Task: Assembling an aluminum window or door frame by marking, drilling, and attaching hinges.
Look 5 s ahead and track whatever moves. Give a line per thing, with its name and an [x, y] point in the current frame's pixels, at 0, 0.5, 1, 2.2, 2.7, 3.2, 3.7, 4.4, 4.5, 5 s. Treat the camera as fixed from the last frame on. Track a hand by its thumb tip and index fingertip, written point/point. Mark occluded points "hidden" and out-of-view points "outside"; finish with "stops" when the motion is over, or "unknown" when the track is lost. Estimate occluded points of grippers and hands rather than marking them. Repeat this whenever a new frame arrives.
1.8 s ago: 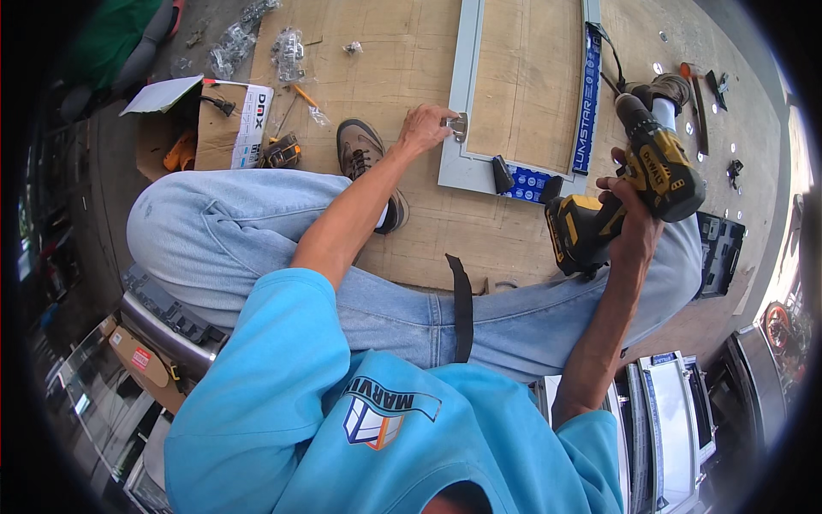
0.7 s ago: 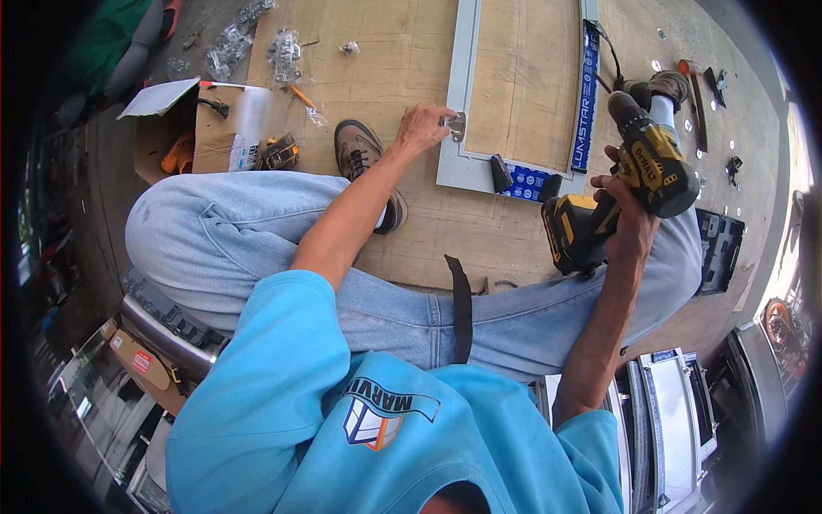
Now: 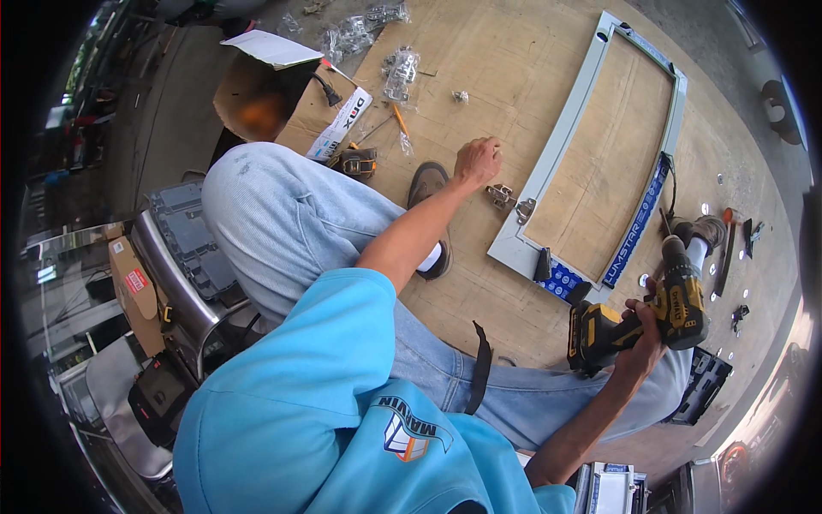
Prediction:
yellow and black cordless drill: [660, 308] [598, 275] [608, 266] [589, 264] [623, 290] [635, 306] [609, 310] [635, 297] [619, 284] [602, 270]
small screw: hidden hidden hidden hidden hidden hidden [633, 180] [632, 192] [599, 192] [571, 189]
left hand: [498, 156]/[496, 144] [422, 83]/[397, 74] [439, 69]/[414, 58] [472, 88]/[472, 90] [610, 148]/[613, 157] [633, 146]/[635, 156] [634, 162]/[638, 175] [571, 183]/[563, 172] [528, 204]/[528, 187] [516, 217]/[518, 205]
right hand: [641, 304]/[658, 283] [584, 289]/[594, 277] [589, 277]/[597, 274] [572, 279]/[588, 261] [597, 298]/[620, 281] [607, 309]/[627, 297] [591, 317]/[633, 291] [606, 304]/[624, 290] [592, 294]/[609, 279] [574, 282]/[590, 266]

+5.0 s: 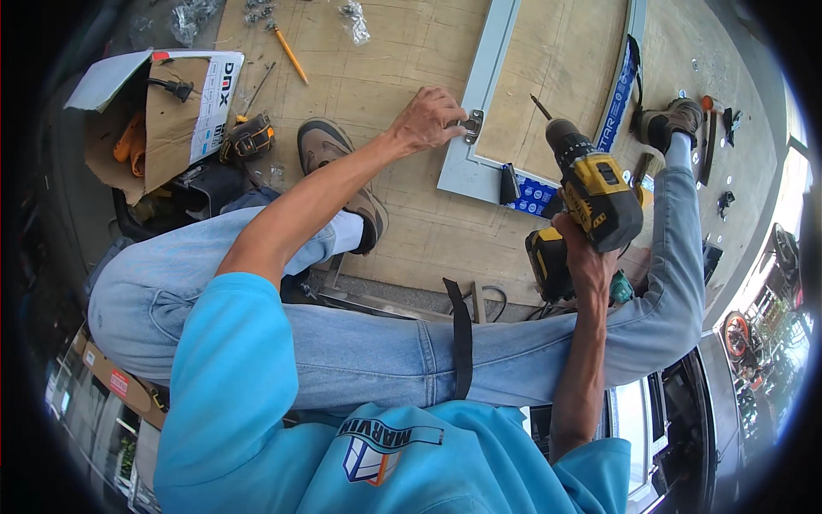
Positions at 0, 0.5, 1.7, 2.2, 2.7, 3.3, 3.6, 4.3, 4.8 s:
yellow and black cordless drill: [590, 199] [529, 197] [529, 194] [533, 191] [533, 192] [536, 194] [535, 185] [524, 188] [527, 164]
small screw: [533, 98] [467, 137] [467, 139] [468, 139] [468, 139] [471, 141] [470, 140] hidden hidden
right hand: [557, 218]/[573, 193] [515, 228]/[523, 193] [517, 228]/[523, 193] [517, 226]/[526, 192] [518, 225]/[525, 193] [533, 222]/[529, 191] [530, 214]/[530, 186] [524, 210]/[527, 178] [537, 191]/[539, 169]

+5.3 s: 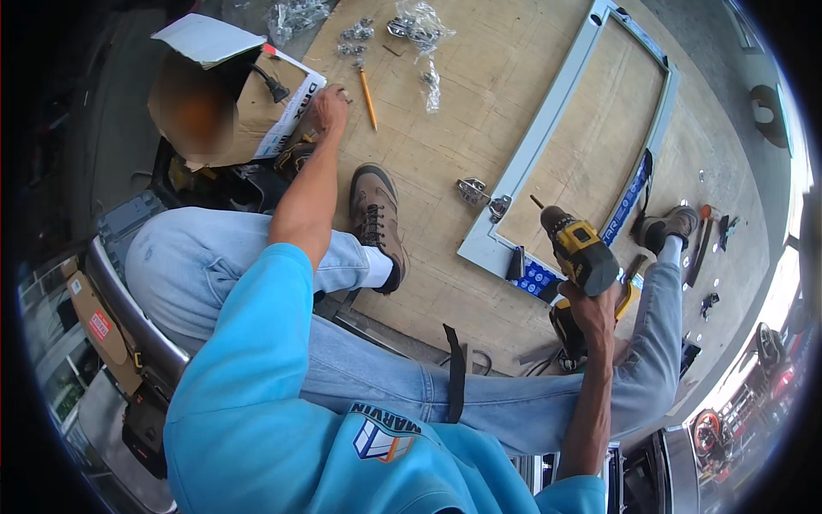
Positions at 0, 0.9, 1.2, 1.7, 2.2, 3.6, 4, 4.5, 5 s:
yellow and black cordless drill: [578, 256] [579, 257] [574, 265] [565, 258] [570, 257] [554, 255] [557, 231] [612, 282] [605, 281]
metal hinge: [483, 198] [483, 198] [483, 198] [483, 198] [483, 198] [507, 212] [506, 207] [504, 205] [501, 201]
small screw: hidden [533, 191] [529, 208] [523, 206] [526, 209] [515, 207] [513, 201] hidden hidden
left hand: [360, 93]/[357, 89] [524, 187]/[527, 187] [516, 197]/[519, 197] [519, 204]/[524, 205] [520, 207]/[525, 206] [506, 225]/[502, 203] [505, 221]/[501, 197] [510, 196]/[500, 181] [503, 190]/[496, 174]
right hand: [570, 294]/[580, 266] [560, 288]/[567, 265] [555, 295]/[562, 269] [551, 282]/[556, 258] [551, 279]/[557, 258] [546, 268]/[554, 249] [557, 257]/[562, 241] [592, 310]/[600, 293] [588, 311]/[597, 297]

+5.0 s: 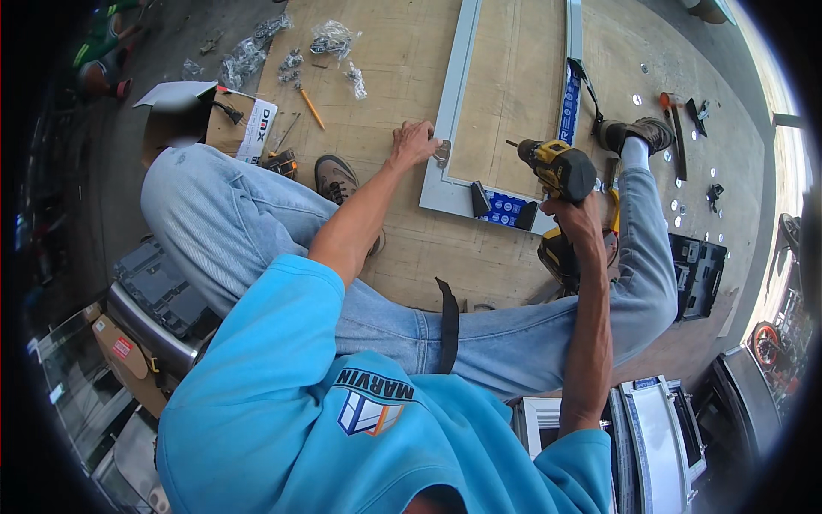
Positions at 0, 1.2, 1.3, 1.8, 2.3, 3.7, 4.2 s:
yellow and black cordless drill: [561, 177] [585, 202] [584, 201] [583, 220] [531, 219] [529, 226] [529, 226]
grey aluminum window frame: [511, 96] [504, 77] [495, 73] [506, 55] outside outside outside
metal hinge: [441, 153] [433, 160] [433, 160] [420, 148] [554, 18] hidden [361, 120]
left hand: [439, 143]/[429, 134] [464, 99]/[434, 80] [458, 92]/[432, 75] [463, 36]/[459, 51] outside outside outside
right hand: [548, 204]/[554, 190] [569, 206]/[581, 197] [574, 202]/[595, 187] [567, 213]/[603, 203] [509, 235]/[550, 195] [585, 135]/[588, 124] [388, 170]/[384, 157]

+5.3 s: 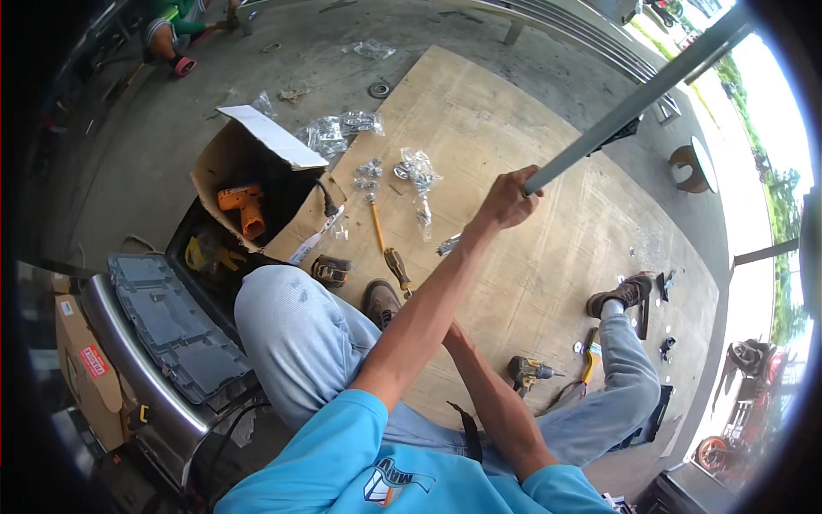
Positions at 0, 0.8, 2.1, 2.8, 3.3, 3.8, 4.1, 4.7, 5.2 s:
grey aluminum window frame: [578, 152] [653, 127] [485, 153] [486, 165] [486, 165] [492, 169] [489, 170] stops
metal hinge: [448, 244] [513, 302] [485, 260] [486, 260] [487, 260] [490, 257] [488, 254] stops
black and yellow screwdriver: [397, 267] [607, 406] [478, 280] [474, 278] stops
left hand: [535, 194]/[543, 184] [668, 70]/[644, 59] outside outside outside outside outside/[534, 0] outside outside
right hand: [419, 283]/[414, 285] [595, 413]/[602, 397] [482, 303]/[485, 287] [480, 302]/[482, 285] [479, 302]/[480, 285] [478, 297]/[489, 282] stops

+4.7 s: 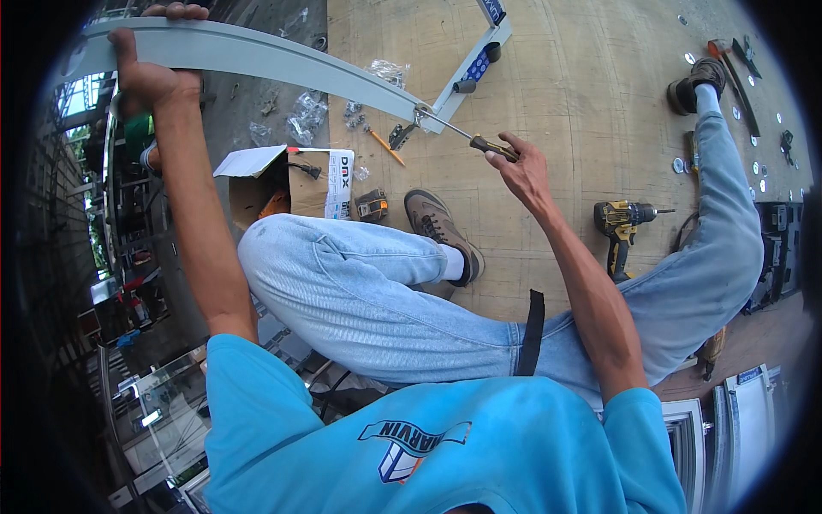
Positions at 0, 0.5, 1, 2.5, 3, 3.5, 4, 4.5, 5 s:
right hand: [493, 156]/[505, 136] [492, 154]/[504, 136] [491, 150]/[504, 135] [501, 136]/[503, 136] [502, 135]/[495, 141] [497, 159]/[514, 127] [498, 149]/[511, 125] [498, 143]/[507, 131] [508, 135]/[515, 131]

